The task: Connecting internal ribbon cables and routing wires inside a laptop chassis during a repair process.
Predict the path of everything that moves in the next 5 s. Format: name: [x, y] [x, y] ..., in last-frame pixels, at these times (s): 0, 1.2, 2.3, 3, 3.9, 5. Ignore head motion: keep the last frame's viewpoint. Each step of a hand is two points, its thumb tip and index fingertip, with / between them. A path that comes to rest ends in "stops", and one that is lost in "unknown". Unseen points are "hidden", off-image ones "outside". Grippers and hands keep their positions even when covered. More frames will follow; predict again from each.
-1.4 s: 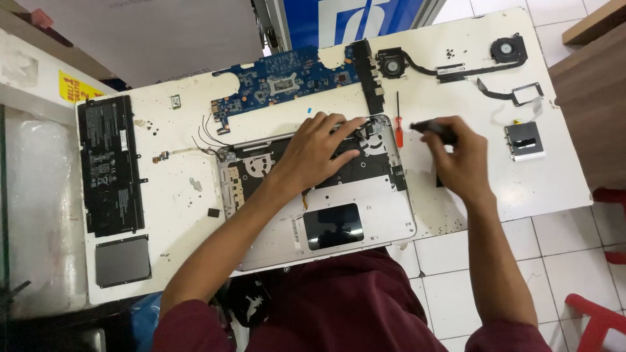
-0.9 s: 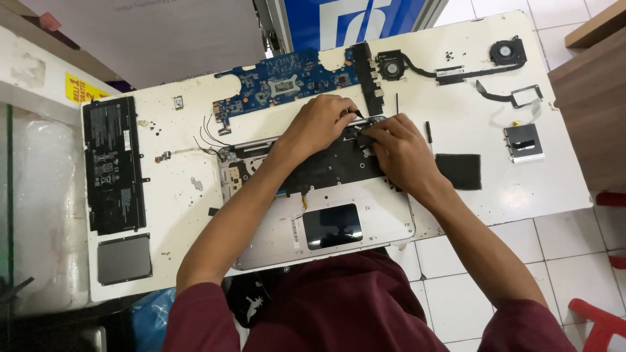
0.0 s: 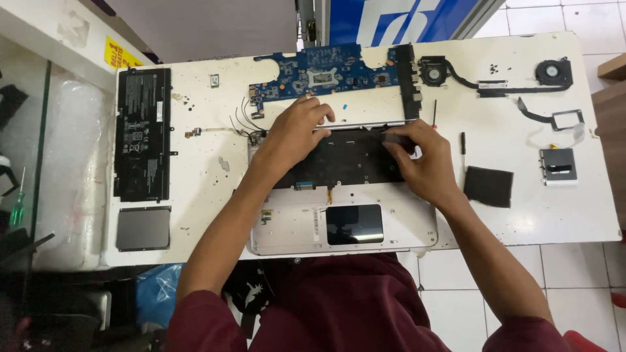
small black foam pad: [401, 143] [379, 102] [352, 165] [303, 213] [354, 217] [370, 217]
small grey metal bracket: [224, 164] [224, 164] [263, 180] [281, 218] [323, 225] [334, 236]
left hand: [326, 134]/[329, 123] [212, 136]/[215, 132] [244, 188]/[247, 186] [262, 233]/[261, 240] [299, 237]/[292, 241] [320, 233]/[312, 223]
right hand: [387, 145]/[385, 136] [375, 99]/[377, 76] [347, 154]/[328, 156] [277, 222]/[271, 221] [320, 227]/[319, 222] [324, 242]/[337, 226]

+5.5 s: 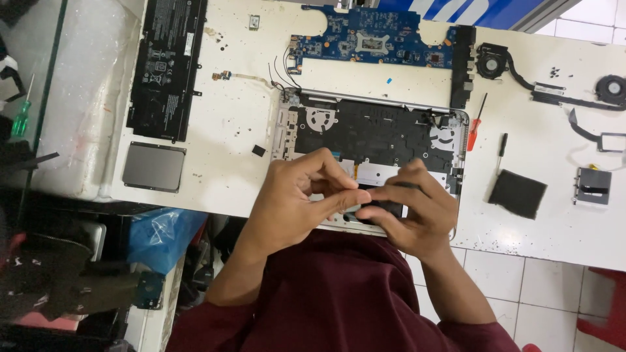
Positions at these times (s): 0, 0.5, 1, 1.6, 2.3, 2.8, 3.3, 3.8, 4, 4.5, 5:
small black foam pad: [403, 193] [328, 180] [303, 178] [298, 178] [299, 179] [315, 179] stops
small grey metal bracket: [353, 207] [290, 176] [273, 175] [273, 171] [276, 174] [282, 173] [285, 171] [287, 169] [287, 169] [288, 170] [279, 166]
left hand: [365, 199]/[355, 188] [276, 174]/[271, 164] [262, 176]/[265, 165] [267, 175]/[266, 164] [268, 179]/[275, 173] [271, 183]/[275, 176] [278, 177]/[280, 170] [279, 175]/[281, 168] [280, 177]/[282, 170] [278, 181]/[280, 174] [267, 172]/[269, 167]
right hand: [356, 209]/[367, 193] [306, 173]/[305, 176] [286, 172]/[285, 178] [284, 171]/[287, 175] [285, 172]/[289, 176] [297, 167]/[297, 169] [298, 163]/[298, 165] stops

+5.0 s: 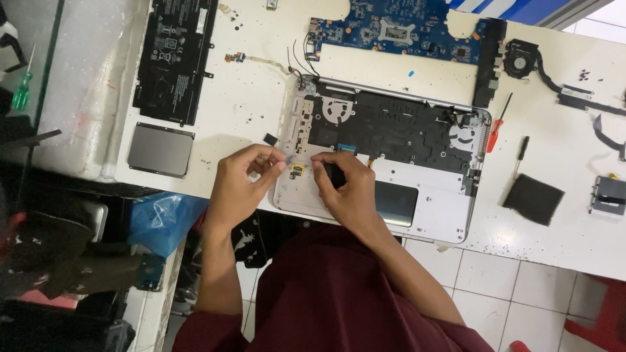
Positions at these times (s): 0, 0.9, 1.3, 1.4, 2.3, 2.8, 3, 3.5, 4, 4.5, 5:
small black foam pad: [335, 175] [328, 176] [322, 171] [320, 170] [345, 168] [329, 168] [329, 168] [334, 180] [324, 174] [423, 172] [553, 205]
left hand: [284, 164]/[286, 159] [284, 166]/[289, 161] [277, 175]/[288, 165] [281, 175]/[290, 165] [291, 168]/[293, 164] [287, 169]/[293, 164] [266, 163]/[275, 155] [294, 168]/[294, 166] [294, 168]/[296, 163] [296, 163]/[282, 155] [303, 156]/[280, 149]
right hand: [316, 160]/[312, 158] [308, 170]/[308, 169] [302, 166]/[304, 165] [302, 165]/[302, 164] [325, 155]/[321, 151] [316, 172]/[305, 168] [317, 172]/[304, 169] [322, 170]/[313, 167] [318, 180]/[309, 175] [426, 172]/[427, 141] [550, 213]/[582, 196]

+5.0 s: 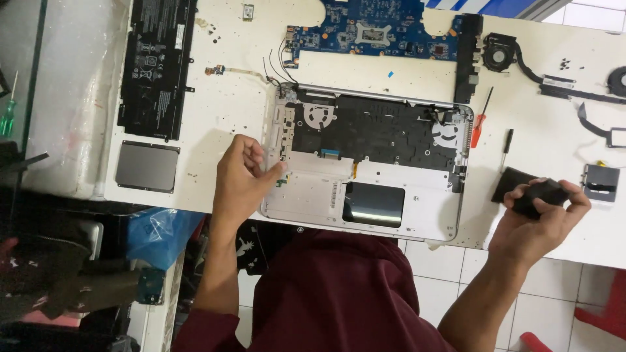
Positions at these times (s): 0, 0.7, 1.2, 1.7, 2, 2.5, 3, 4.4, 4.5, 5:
small black foam pad: [538, 198] [520, 186] [480, 175] stops
thin black screwdriver: [507, 149] [507, 149] [507, 149] [507, 149] [512, 132] [516, 141] [408, 194] [388, 181] [370, 175] hidden
left hand: [284, 165]/[261, 159] [287, 156]/[264, 156] [273, 146]/[259, 149] [196, 152]/[199, 150] [231, 141]/[232, 128] [252, 140]/[252, 138] [346, 189]/[321, 161] [350, 189]/[324, 172] [332, 180]/[312, 166] [283, 176]/[274, 155]
right hand: [534, 208]/[564, 189] [528, 184]/[547, 183] [528, 157]/[520, 178] [516, 139]/[519, 150] [515, 137]/[516, 146] [524, 136]/[542, 134] [416, 196]/[431, 189] [392, 185]/[403, 174] [373, 176]/[386, 168] [290, 170]/[285, 160]

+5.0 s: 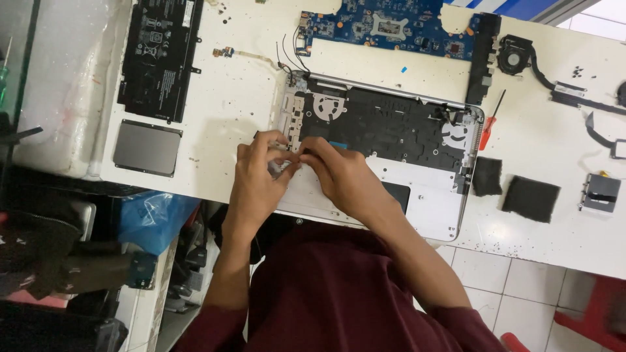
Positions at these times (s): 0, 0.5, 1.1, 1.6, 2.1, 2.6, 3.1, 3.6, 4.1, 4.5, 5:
left hand: [294, 165]/[286, 143] [294, 164]/[288, 144] [293, 167]/[289, 144] [287, 172]/[286, 150] [290, 171]/[286, 155] [286, 171]/[287, 159] [284, 169]/[285, 165] [287, 171]/[287, 166] [272, 161]/[276, 157] [286, 166]/[276, 160] [288, 163]/[277, 160]
right hand: [303, 159]/[299, 149] [302, 161]/[291, 148] [301, 166]/[288, 162] [292, 167]/[283, 160] [286, 166]/[283, 160] [292, 168]/[287, 171] [294, 163]/[287, 161] [292, 167]/[293, 170] [293, 169]/[292, 170] [291, 169]/[289, 170] [290, 164]/[286, 165]

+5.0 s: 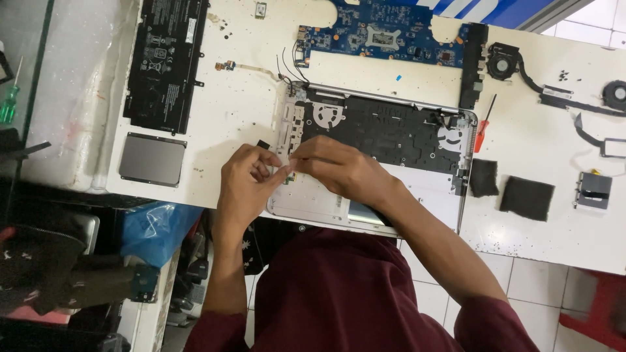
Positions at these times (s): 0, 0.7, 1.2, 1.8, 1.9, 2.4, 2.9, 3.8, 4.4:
left hand: [290, 170]/[279, 167] [275, 151]/[273, 145] [309, 168]/[303, 162] [313, 166]/[306, 162] [308, 166]/[304, 162] [310, 174]/[305, 168] [306, 169]/[311, 176] [306, 168]/[313, 176] [306, 174]/[308, 169]
right hand: [293, 169]/[289, 170] [295, 174]/[295, 175] [296, 175]/[304, 164] [298, 174]/[302, 172] [298, 173]/[293, 167] [300, 176]/[293, 170] [298, 180]/[296, 179] [299, 180]/[299, 178] [295, 178]/[306, 179]

